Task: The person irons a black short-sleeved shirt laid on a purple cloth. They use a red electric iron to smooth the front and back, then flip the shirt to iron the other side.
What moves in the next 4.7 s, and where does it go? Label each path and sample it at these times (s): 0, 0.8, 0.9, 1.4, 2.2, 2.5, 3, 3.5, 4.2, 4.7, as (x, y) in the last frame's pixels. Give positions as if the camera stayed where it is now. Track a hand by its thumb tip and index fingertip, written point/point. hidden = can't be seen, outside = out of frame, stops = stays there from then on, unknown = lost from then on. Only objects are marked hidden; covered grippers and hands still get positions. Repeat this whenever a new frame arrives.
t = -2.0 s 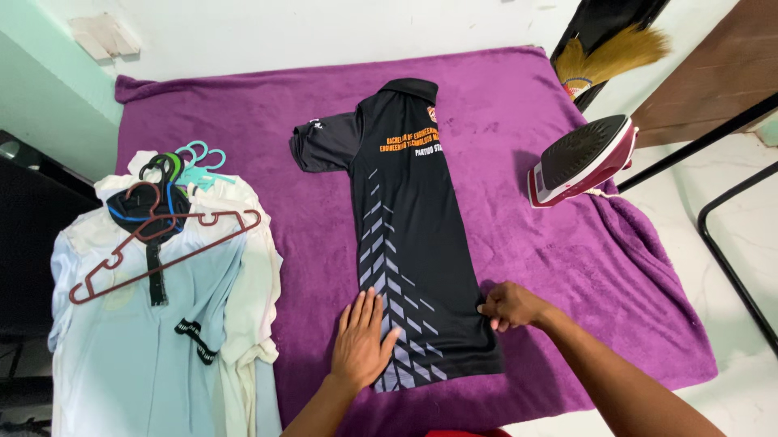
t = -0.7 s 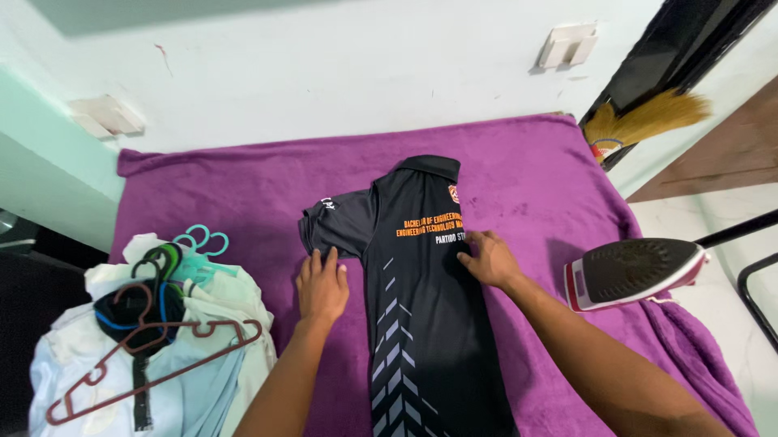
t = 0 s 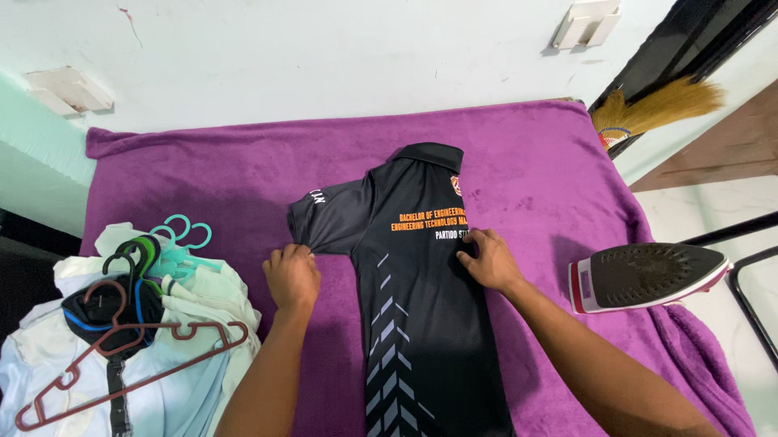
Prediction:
red electric iron: (648, 277) (648, 277) (648, 277) (652, 277) (489, 353) (480, 379) (478, 407) outside outside outside
left hand: (311, 259)/(307, 254) (418, 320)/(403, 286) (420, 327)/(402, 292) (430, 398)/(397, 350) outside/(395, 431) outside outside outside outside outside
right hand: (460, 254)/(468, 238) (586, 335)/(585, 331) (635, 330)/(632, 329) (676, 287)/(678, 270) (488, 357)/(506, 327) (459, 390)/(485, 346) (457, 425)/(475, 380) outside/(471, 411) outside outside

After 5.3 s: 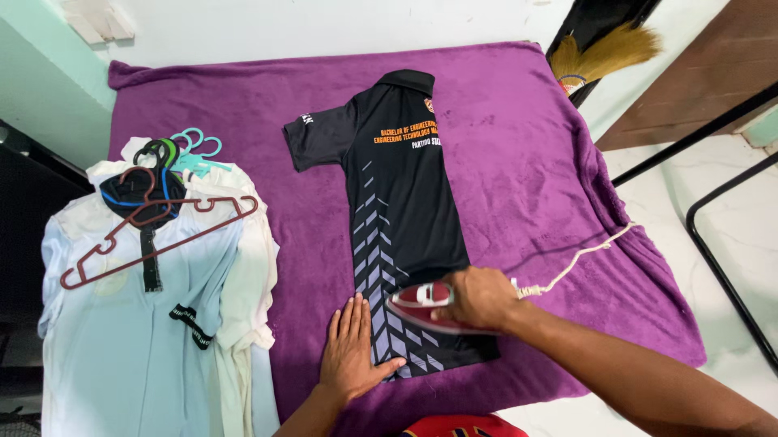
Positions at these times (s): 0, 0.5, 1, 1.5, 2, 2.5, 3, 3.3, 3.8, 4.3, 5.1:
red electric iron: (446, 307) (442, 304) (456, 251) (423, 256) (457, 219) (423, 262) (450, 301) (439, 316) (445, 319) (451, 321) (442, 330)
left hand: (405, 360)/(361, 299) (403, 359)/(361, 298) (401, 357)/(361, 300) (398, 316)/(359, 281) (399, 313)/(362, 278) (395, 329)/(360, 289) (382, 367)/(357, 301) (385, 373)/(364, 299) (384, 368)/(367, 302) (383, 366)/(365, 300) (384, 363)/(361, 299)
right hand: (432, 318)/(449, 291) (424, 308)/(449, 287) (433, 247)/(460, 234) (400, 253)/(428, 241) (437, 206)/(459, 198) (400, 263)/(423, 247) (451, 317)/(440, 283) (442, 337)/(447, 306) (445, 346)/(436, 311) (449, 343)/(445, 307) (435, 347)/(460, 319)

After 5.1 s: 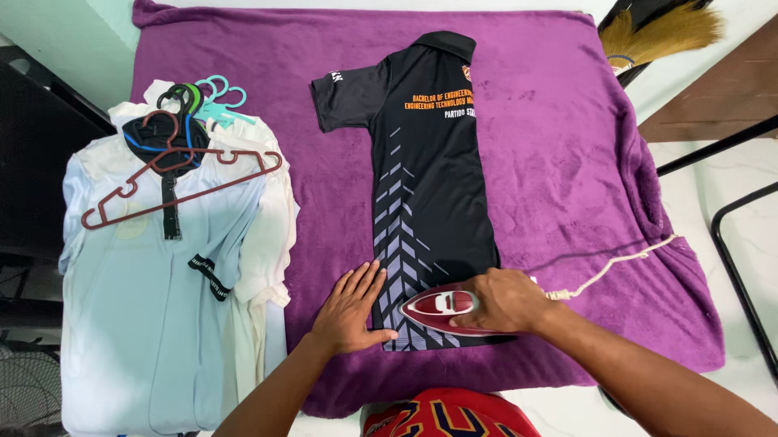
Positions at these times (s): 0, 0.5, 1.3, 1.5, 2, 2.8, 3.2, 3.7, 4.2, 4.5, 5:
red electric iron: (462, 310) (497, 266) (495, 254) (500, 248) (448, 247) (445, 237) (473, 210) (433, 223) (467, 185) (454, 194) (436, 184)
left hand: (398, 336)/(379, 269) (399, 335)/(379, 268) (417, 324)/(376, 258) (415, 299)/(379, 252) (416, 295)/(379, 246) (418, 271)/(385, 229) (419, 272)/(387, 230) (406, 248)/(380, 213) stops
right hand: (454, 325)/(480, 301) (481, 272)/(498, 248) (476, 244)/(506, 240) (479, 236)/(504, 231) (426, 232)/(455, 231) (431, 221)/(454, 214) (457, 188)/(477, 183) (415, 205)/(437, 199) (450, 162)/(471, 158) (435, 175)/(456, 169) (415, 160)/(439, 158)

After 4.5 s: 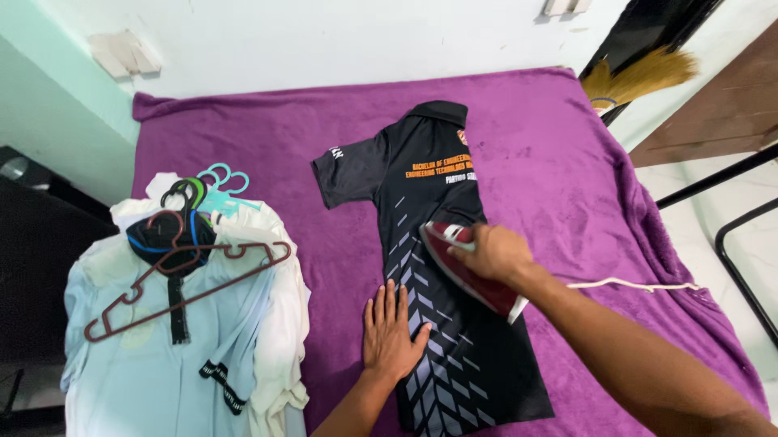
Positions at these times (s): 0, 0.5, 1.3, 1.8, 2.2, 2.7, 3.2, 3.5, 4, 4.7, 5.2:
red electric iron: (472, 267) (450, 256) (440, 253) (440, 261) (452, 254) (481, 217) (435, 252) (431, 229) (466, 269) (496, 238) (509, 279)
left hand: (428, 326)/(397, 287) (429, 326)/(394, 286) (423, 305)/(393, 271) stops
right hand: (451, 251)/(470, 240) (427, 235)/(450, 228) (416, 228)/(435, 232) (416, 235)/(437, 239) (430, 230)/(453, 230) (464, 187)/(481, 203) (413, 230)/(432, 222) (409, 204)/(431, 202) (446, 243)/(468, 245) (480, 201)/(495, 227) (493, 245)/(511, 255)

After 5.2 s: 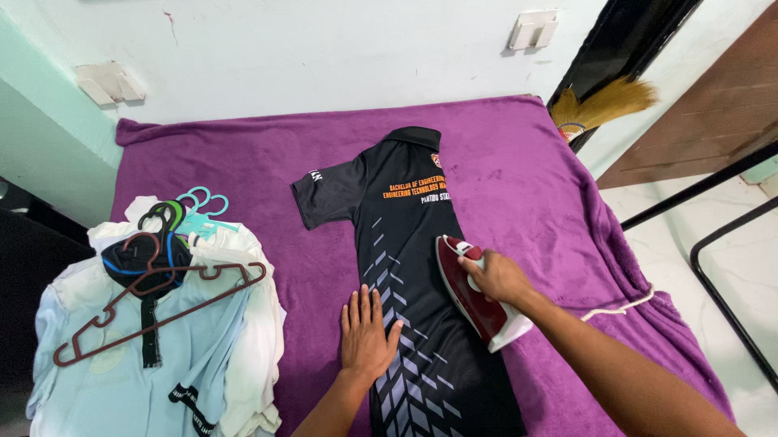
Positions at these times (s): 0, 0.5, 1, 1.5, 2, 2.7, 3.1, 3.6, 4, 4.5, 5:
red electric iron: (479, 291) (477, 323) (501, 295) (465, 349) (490, 293) (457, 276) (470, 257) (452, 231) (451, 225) (456, 222) (451, 204)
left hand: (401, 320)/(372, 290) (435, 366)/(391, 307) (434, 368)/(390, 308) (428, 374)/(381, 311) (427, 372)/(382, 311) (423, 330)/(385, 282) (424, 330)/(387, 283) (415, 294)/(383, 257) stops
right hand: (462, 259)/(481, 268) (457, 299)/(474, 295) (482, 269)/(503, 268) (447, 333)/(467, 316) (475, 265)/(494, 263) (440, 251)/(458, 250) (450, 228)/(470, 237) (435, 200)/(456, 205) (434, 195)/(458, 205) (442, 190)/(464, 204) (436, 174)/(452, 195)

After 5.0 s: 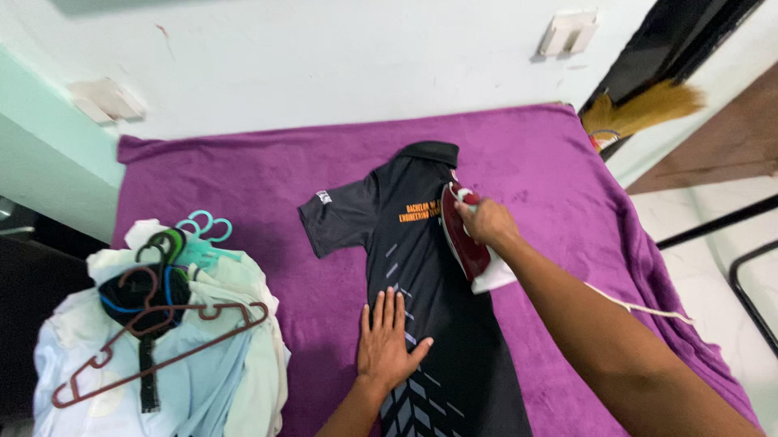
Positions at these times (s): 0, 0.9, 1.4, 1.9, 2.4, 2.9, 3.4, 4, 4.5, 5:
red electric iron: (473, 235) (468, 256) (421, 248) (412, 233) (398, 227) (396, 223) (386, 216) (382, 212) (382, 203) (350, 213)
left hand: (429, 340)/(397, 298) (428, 338)/(391, 295) (372, 276)/(339, 241) (372, 279)/(329, 244) (371, 277)/(332, 242) (371, 276)/(327, 241) stops
right hand: (456, 203)/(474, 224) (445, 230)/(466, 228) (399, 230)/(421, 223) (389, 221)/(409, 215) (370, 220)/(395, 201) (367, 217)/(393, 201) (357, 209)/(384, 195) (351, 203)/(379, 190) (352, 189)/(382, 180) (321, 202)/(351, 192)

